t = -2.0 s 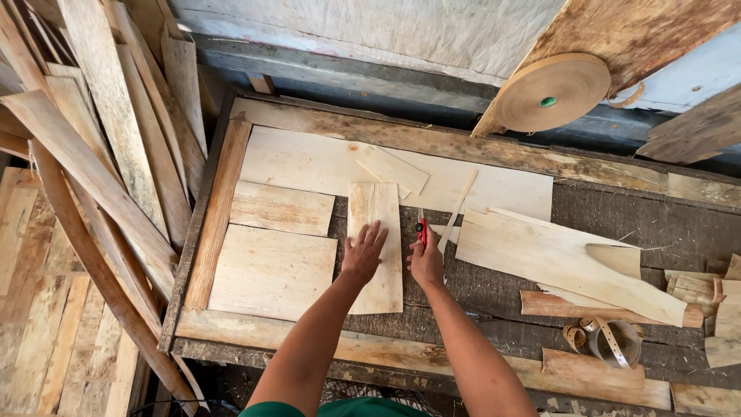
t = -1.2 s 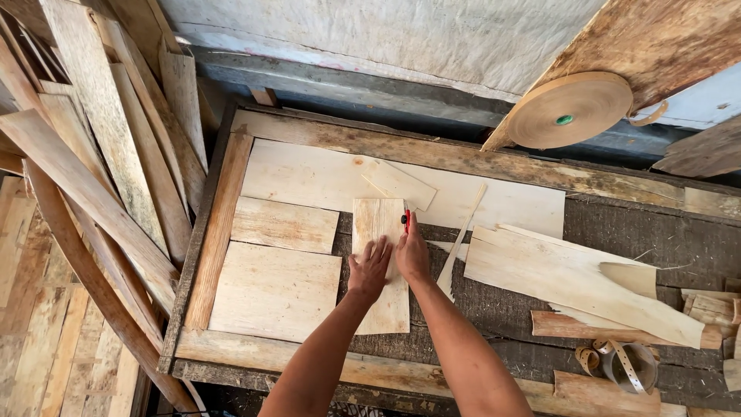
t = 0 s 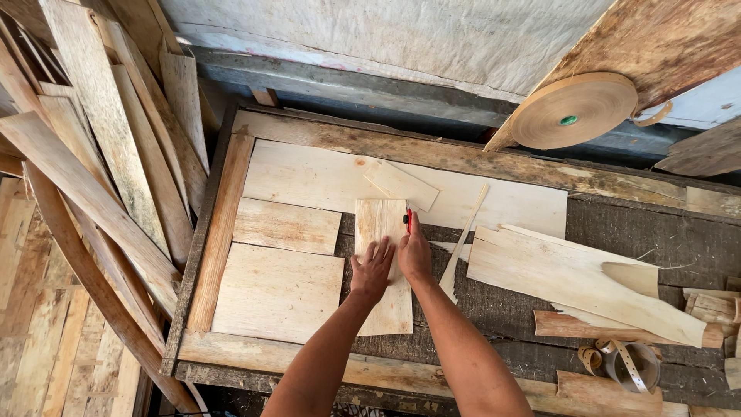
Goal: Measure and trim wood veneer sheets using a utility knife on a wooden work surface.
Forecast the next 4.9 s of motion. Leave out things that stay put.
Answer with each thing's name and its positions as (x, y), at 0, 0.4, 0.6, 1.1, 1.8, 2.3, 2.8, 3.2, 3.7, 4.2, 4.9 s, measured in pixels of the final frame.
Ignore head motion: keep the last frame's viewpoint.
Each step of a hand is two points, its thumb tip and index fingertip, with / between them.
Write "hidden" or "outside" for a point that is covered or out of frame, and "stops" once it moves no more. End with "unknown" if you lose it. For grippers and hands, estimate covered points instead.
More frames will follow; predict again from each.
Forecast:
red utility knife: (409, 220) (409, 220) (409, 220) (406, 222) (407, 229) (408, 237) (408, 247) (408, 258) (407, 274) (408, 288) (408, 285)
right hand: (407, 233)/(418, 211) (406, 233)/(418, 209) (405, 235)/(417, 211) (405, 239)/(416, 212) (405, 247)/(417, 221) (406, 253)/(419, 228) (409, 262)/(418, 239) (407, 276)/(418, 250) (406, 294)/(418, 267) (405, 310)/(419, 284) (404, 308)/(417, 280)

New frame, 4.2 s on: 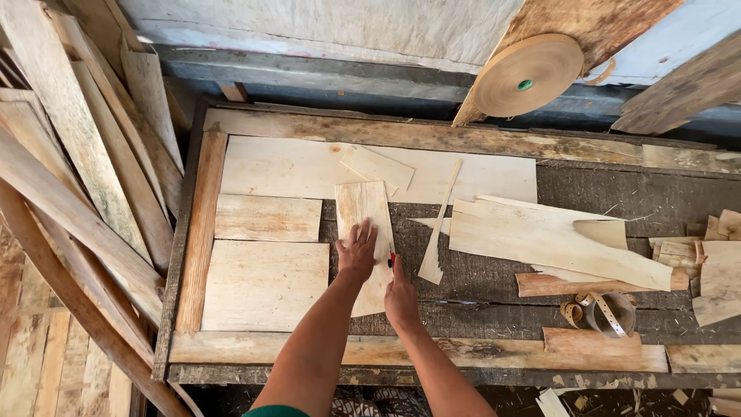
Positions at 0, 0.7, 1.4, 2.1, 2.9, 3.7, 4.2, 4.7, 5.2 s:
red utility knife: (393, 262) (391, 258) (387, 226) (391, 249) (399, 307) (464, 286) (455, 267) stops
rectangular pale veneer sheet: (366, 248) (364, 235) (363, 207) (363, 209) (364, 213) (364, 207) (367, 205) (366, 208) (363, 202)
long tapered veneer offcut: (440, 221) (440, 221) (440, 221) (440, 221) (440, 221) (440, 221) (440, 221) (432, 212) (408, 244)
thin straight veneer strip: hidden hidden hidden hidden (395, 211) (395, 211) (401, 201) (420, 195) (401, 233)
left hand: (377, 263)/(376, 225) (375, 261)/(376, 230) (375, 256)/(381, 224) (377, 254)/(380, 225) (375, 261)/(381, 232) (373, 266)/(366, 236) (368, 266)/(366, 235) (362, 264)/(359, 246) (384, 267)/(378, 272)
right hand: (392, 281)/(402, 255) (390, 278)/(399, 249) (388, 243)/(399, 217) (388, 268)/(398, 241) (399, 326)/(409, 299) (431, 256)/(437, 244) (401, 234)/(409, 221) (422, 236)/(436, 220) (410, 250)/(412, 246)

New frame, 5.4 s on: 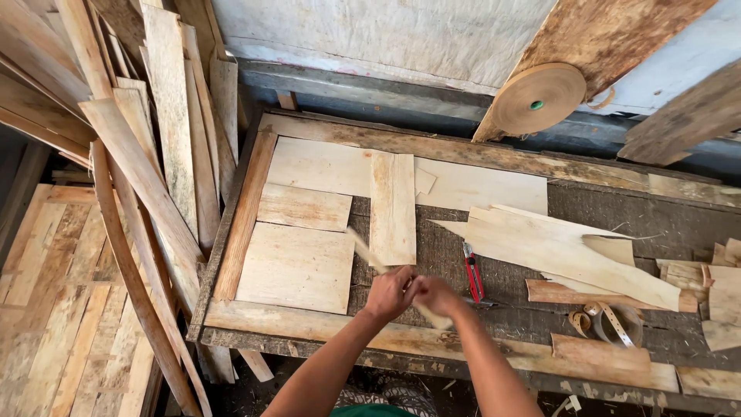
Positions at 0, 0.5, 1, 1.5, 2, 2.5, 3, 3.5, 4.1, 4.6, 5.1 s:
red utility knife: (472, 273) (472, 273) (467, 263) (465, 265) (420, 253) (418, 255) (469, 248) (464, 242) (464, 224) stops
rectangular pale veneer sheet: (393, 210) (393, 210) (389, 209) (385, 211) (380, 215) (391, 218) (391, 252) (393, 240) (396, 228) stops
left hand: (421, 276)/(413, 282) (384, 286)/(379, 291) (377, 264)/(370, 259) (384, 256)/(364, 238) (373, 250)/(353, 238) (364, 232)/(362, 231) (369, 225)/(373, 225) (384, 223)/(382, 206) (381, 249)/(383, 224) (374, 249)/(381, 224) (365, 251)/(381, 223)
right hand: (411, 294)/(412, 294) (385, 351)/(382, 349) (443, 274)/(454, 264) (459, 275)/(471, 264) (409, 254)/(416, 257) (402, 262)/(402, 263) (458, 242)/(455, 241) (451, 242)/(452, 242) (452, 224)/(454, 225) stops

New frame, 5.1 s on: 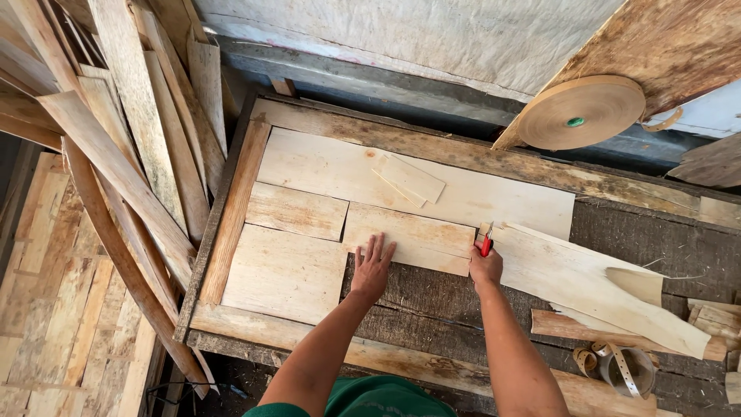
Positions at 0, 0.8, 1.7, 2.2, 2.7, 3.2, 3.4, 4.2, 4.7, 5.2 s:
rectangular pale veneer sheet: (409, 240) (409, 240) (408, 239) (407, 239) (406, 239) (406, 238) (406, 237) (413, 239) (423, 297) (407, 243)
left hand: (374, 270)/(394, 241) (369, 271)/(392, 240) (368, 271)/(390, 241) (370, 270)/(389, 240) (366, 272)/(387, 239) (369, 269)/(386, 238) (370, 269)/(386, 238) (396, 254)/(390, 235) (436, 257)/(434, 253) (370, 238)/(370, 234)

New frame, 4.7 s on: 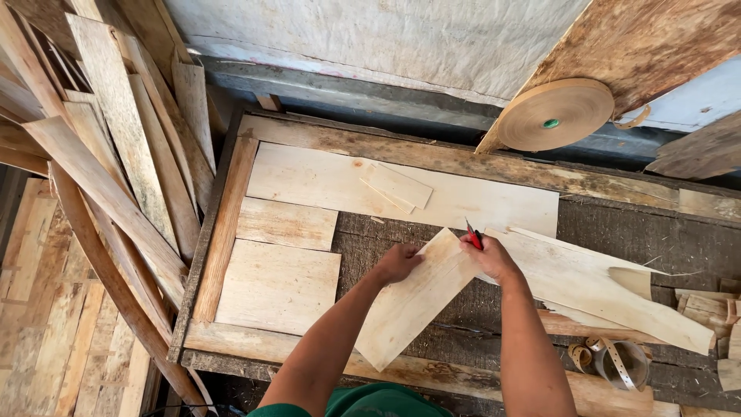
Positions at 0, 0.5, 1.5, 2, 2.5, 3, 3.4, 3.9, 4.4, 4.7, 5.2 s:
red utility knife: (475, 240) (475, 251) (471, 252) (470, 251) (468, 252) (468, 251) (469, 249) (467, 250) (466, 251) (465, 256) (410, 260)
rectangular pale veneer sheet: (415, 299) (395, 247) (395, 247) (394, 246) (392, 245) (392, 245) (394, 245) (392, 244) (392, 243) (388, 246) (386, 247)
left hand: (425, 258)/(423, 254) (359, 244)/(359, 239) (372, 272)/(365, 247) (370, 274)/(362, 245) (370, 275)/(361, 246) (368, 276)/(361, 246) (369, 277)/(362, 247) (368, 277)/(361, 248) (367, 277)/(359, 247) (352, 277)/(340, 252) (309, 260)/(297, 237)
right hand: (460, 245)/(460, 242) (465, 240)/(458, 251) (457, 253)/(460, 250) (455, 253)/(458, 251) (454, 253)/(458, 251) (455, 254)/(459, 251) (458, 253)/(460, 249) (456, 253)/(459, 249) (456, 250)/(459, 246) (457, 250)/(458, 250) (401, 257)/(401, 256)

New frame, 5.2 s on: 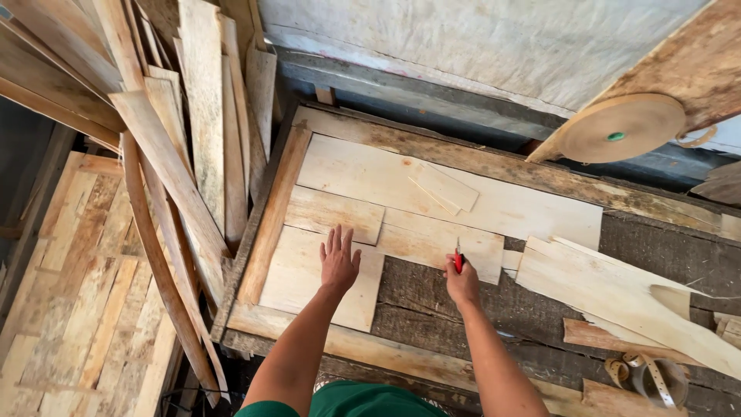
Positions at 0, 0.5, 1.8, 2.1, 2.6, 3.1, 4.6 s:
red utility knife: (457, 262) (413, 262) (404, 264) (392, 266) (385, 271) stops
left hand: (359, 251)/(350, 228) (345, 238)/(338, 207) (351, 237)/(365, 222) (351, 240)/(367, 224) (360, 251)/(374, 237) (369, 267)/(382, 244) (369, 264)/(382, 243)
right hand: (449, 258)/(447, 257) (402, 259)/(403, 259) (393, 260)/(398, 269) (381, 269)/(388, 268) (380, 278)/(389, 273) stops

